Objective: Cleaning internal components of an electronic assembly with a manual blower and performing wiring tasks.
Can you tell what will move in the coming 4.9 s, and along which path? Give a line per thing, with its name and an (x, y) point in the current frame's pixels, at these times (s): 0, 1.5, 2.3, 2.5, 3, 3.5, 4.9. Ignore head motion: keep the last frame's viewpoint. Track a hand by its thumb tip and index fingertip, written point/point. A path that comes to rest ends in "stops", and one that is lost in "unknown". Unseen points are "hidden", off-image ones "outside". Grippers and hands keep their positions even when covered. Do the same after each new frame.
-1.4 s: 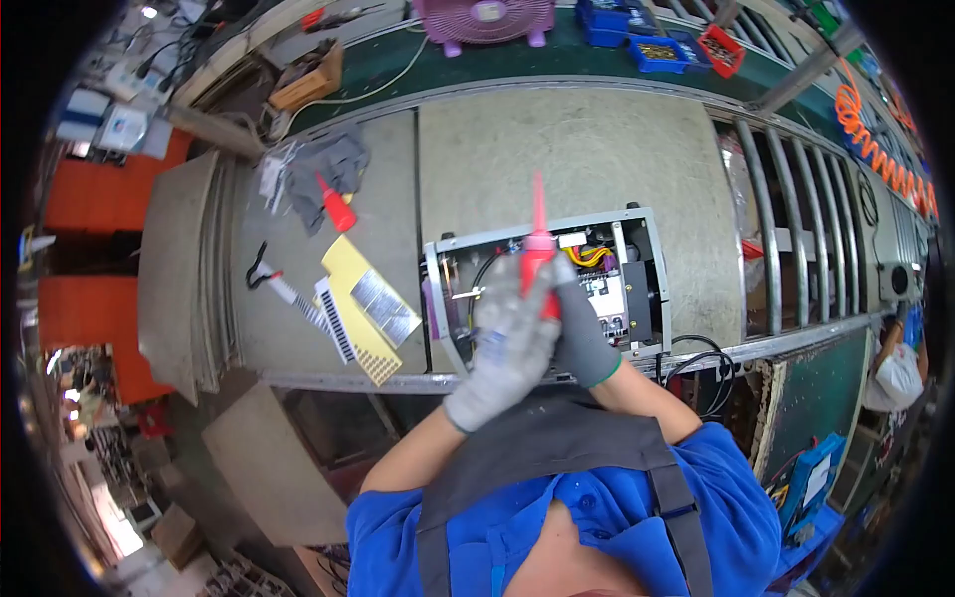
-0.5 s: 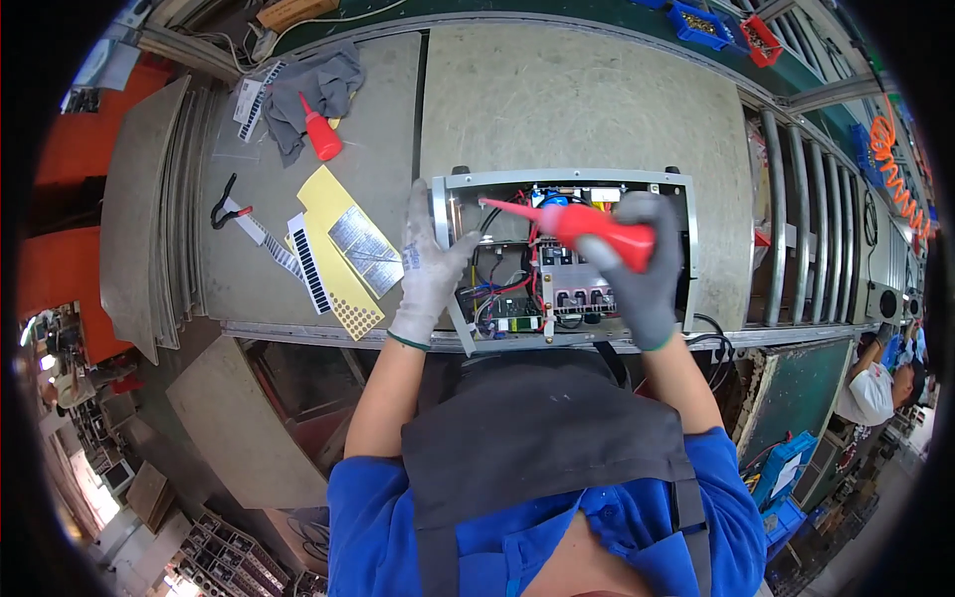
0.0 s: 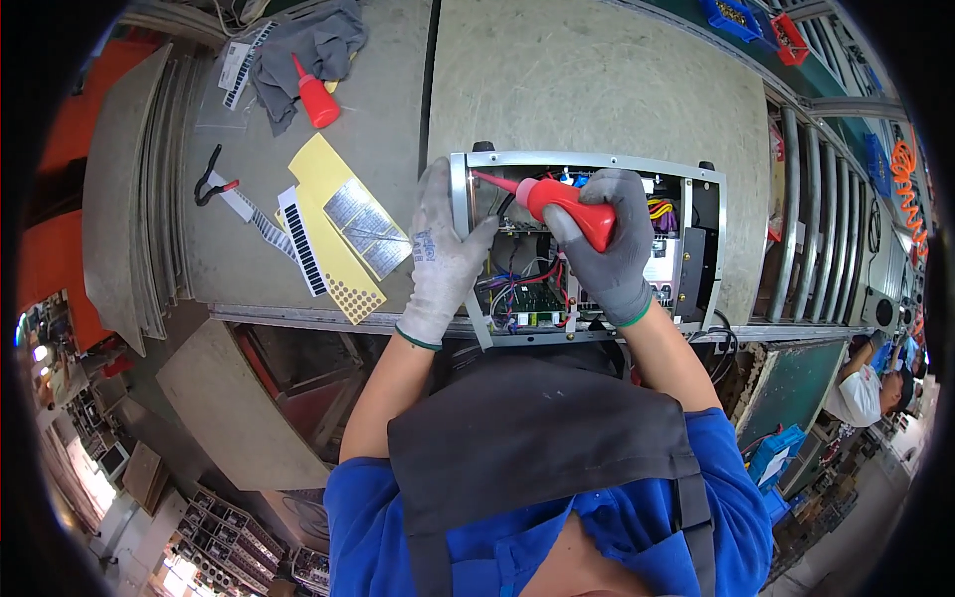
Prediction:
red squeeze bottle with long nozzle: (564, 209) (599, 268) (528, 200) (525, 198) (525, 202) (598, 199) (527, 215)
left hand: (488, 224)/(441, 165) (572, 242)/(571, 230) (492, 272)/(437, 224) (492, 273)/(437, 223) (486, 273)/(434, 224) (485, 279)/(429, 227) (497, 287)/(441, 233)
right hand: (552, 212)/(585, 195) (611, 296)/(631, 250) (513, 212)/(538, 184) (508, 207)/(532, 184) (507, 210)/(534, 184) (598, 199)/(619, 177) (529, 241)/(528, 209)

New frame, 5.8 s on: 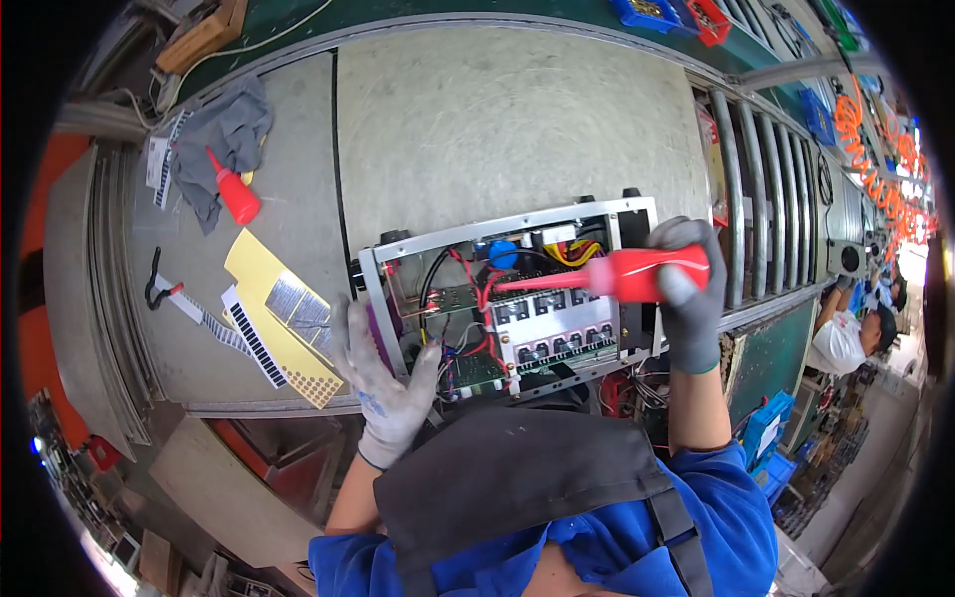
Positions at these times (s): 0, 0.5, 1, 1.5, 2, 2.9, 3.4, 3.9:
red squeeze bottle with long nozzle: (642, 275) (634, 264) (611, 278) (633, 273) (652, 278) (668, 318) (650, 345) (621, 334)
open metal electronics chassis with purple front: (510, 301) (510, 301) (510, 301) (510, 301) (510, 301) (514, 291) (495, 296) (485, 294)
left hand: (434, 347)/(359, 304) (498, 258)/(490, 199) (500, 252)/(494, 201) (501, 260)/(494, 194) (503, 255)/(491, 193) (548, 250)/(532, 178) (555, 202)/(516, 181) (554, 204)/(518, 180)
right hand: (660, 272)/(664, 240) (634, 263)/(656, 251) (597, 284)/(625, 273) (626, 275)/(653, 267) (639, 280)/(667, 276) (692, 321)/(670, 312) (642, 353)/(677, 342) (608, 319)/(627, 343)

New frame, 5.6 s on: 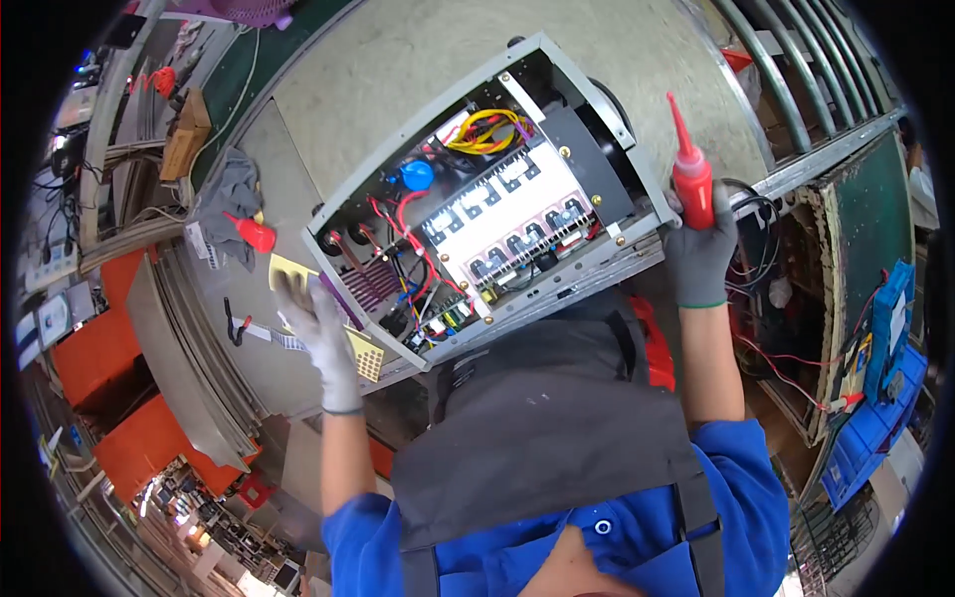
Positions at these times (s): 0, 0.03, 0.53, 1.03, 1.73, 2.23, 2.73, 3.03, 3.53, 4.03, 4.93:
red squeeze bottle with long nozzle: (692, 184) (691, 185) (711, 167) (663, 135) (689, 159) (652, 166) (526, 225) (508, 220) (511, 193) (658, 186) (447, 370)
open metal electronics chassis with purple front: (485, 209) (485, 210) (491, 218) (481, 225) (496, 216) (491, 210) (485, 223) (484, 221) (490, 218) (488, 215) (469, 221)
left hand: (325, 271)/(276, 259) (325, 282)/(285, 272) (357, 324)/(342, 301) (377, 334)/(341, 312) (456, 158)/(406, 91) (449, 144)/(406, 98) (421, 156)/(409, 146) (427, 150)/(411, 144) (423, 152)/(413, 149) (317, 216)/(307, 193) (451, 374)/(384, 343)
right hand: (729, 182)/(695, 170) (728, 183)/(693, 171) (738, 146)/(706, 148) (707, 102)/(661, 103) (730, 151)/(696, 149) (673, 172)/(683, 148) (514, 225)/(528, 213) (494, 215)/(510, 206) (504, 201)/(546, 178) (694, 174)/(635, 162) (456, 389)/(445, 373)

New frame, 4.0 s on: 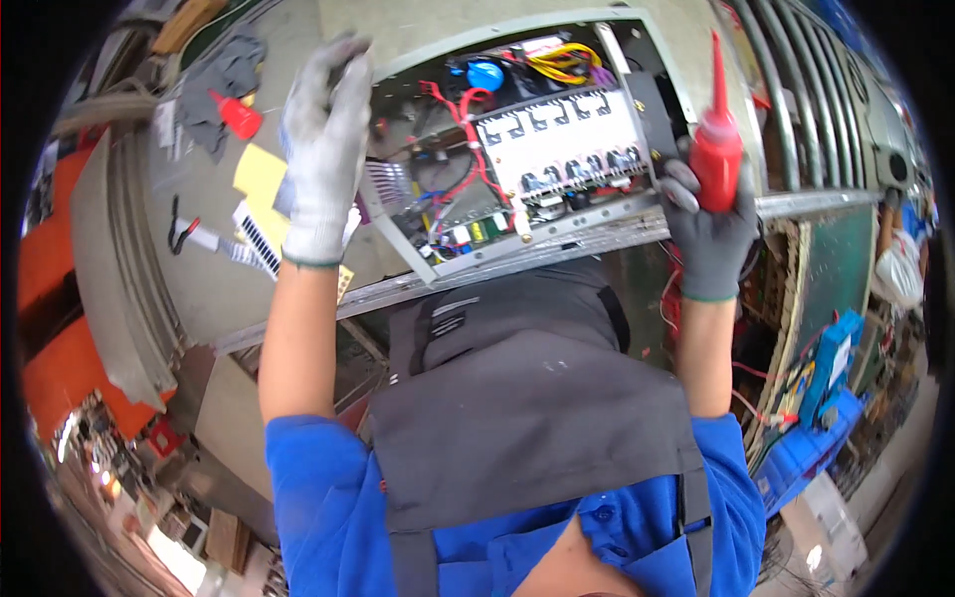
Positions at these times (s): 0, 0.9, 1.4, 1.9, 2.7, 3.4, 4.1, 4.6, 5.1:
red squeeze bottle with long nozzle: (716, 158) (491, 276) (521, 264) (553, 247) (604, 239) (575, 263) (756, 199) (721, 186) (760, 149)
open metal electronics chassis with purple front: (515, 149) (512, 142) (512, 142) (512, 142) (512, 142) (512, 142) (512, 142) (492, 155) (494, 122)
left hand: (368, 74)/(358, 52) (441, 307)/(373, 255) (436, 302)/(371, 256) (436, 301)/(369, 256) (453, 281)/(433, 217) (487, 241)/(474, 210) (410, 237)/(395, 203) (427, 281)/(406, 259) (381, 279)/(386, 259)
right hand: (749, 157)/(701, 134) (490, 305)/(499, 275) (521, 293)/(536, 257) (551, 268)/(576, 240) (597, 265)/(627, 239) (581, 291)/(603, 261) (774, 201)/(749, 182) (740, 179)/(715, 169) (766, 138)/(748, 123)

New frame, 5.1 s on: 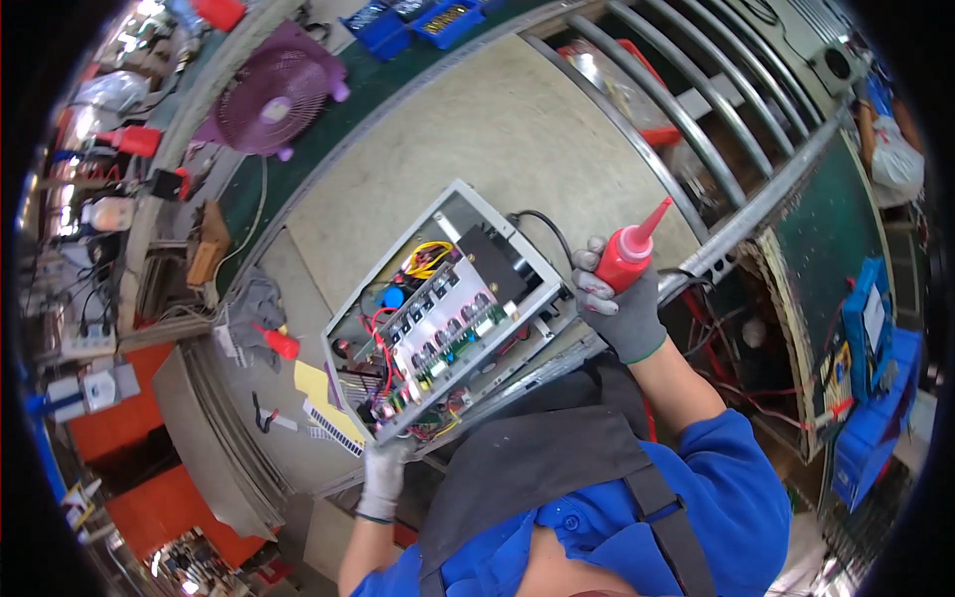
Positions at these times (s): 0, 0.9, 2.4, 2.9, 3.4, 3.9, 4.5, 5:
red squeeze bottle with long nozzle: (624, 258) (542, 228) (494, 285) (298, 408) (281, 361) (283, 362) (264, 387) (263, 417)
open metal electronics chassis with purple front: (440, 321) (390, 252) stops
left hand: (404, 444)/(405, 431) (292, 351)/(285, 341) (295, 394)/(284, 387) (285, 361)/(283, 363) (263, 369)/(259, 363) (259, 352)/(255, 347) (270, 382)/(265, 377) (280, 404)/(263, 411)
right hand: (632, 238)/(598, 247) (569, 204)/(527, 212) (524, 266)/(471, 290) (294, 417)/(306, 404) (279, 373)/(287, 358) (283, 380)/(291, 361) (268, 408)/(267, 386) (267, 439)/(263, 411)

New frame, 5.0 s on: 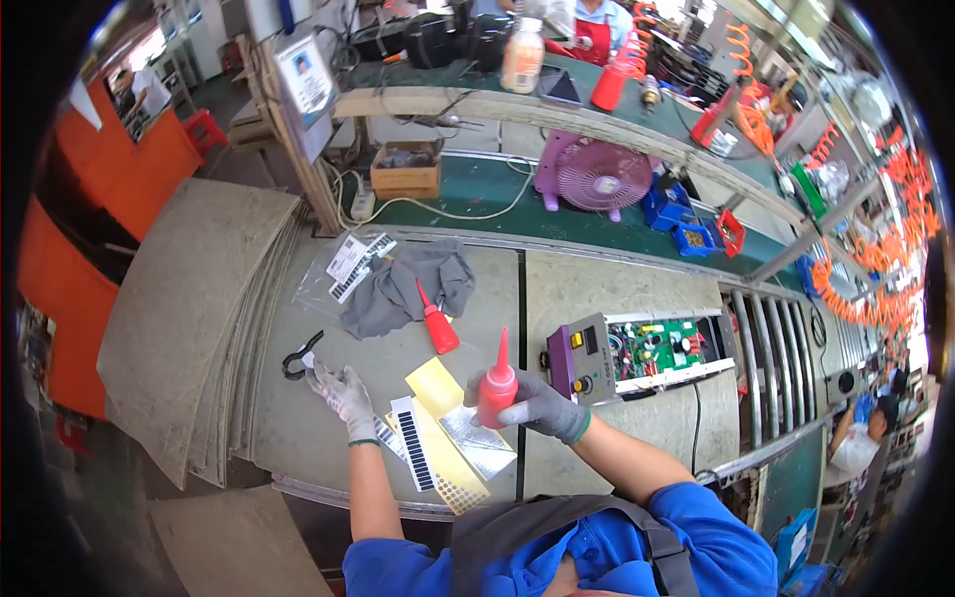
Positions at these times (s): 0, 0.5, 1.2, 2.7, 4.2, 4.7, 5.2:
red squeeze bottle with long nozzle: (497, 393) (707, 437) (753, 369) (751, 381) (739, 376) (740, 364) (732, 369)
open metal electronics chassis with purple front: (639, 355) (639, 355) (639, 355) (643, 383) (653, 349) stops
left hand: (345, 371)/(316, 357) (572, 402)/(569, 355) (666, 350)/(671, 305) (663, 382)/(665, 340) (665, 384)/(673, 328) (663, 380)/(675, 326) (601, 367)/(611, 338)
right hand: (505, 420)/(470, 384) (712, 454)/(697, 418) (758, 372)/(760, 366) (747, 383)/(756, 380) (734, 370)/(744, 371) (737, 357)/(746, 358) (744, 359)/(740, 359)

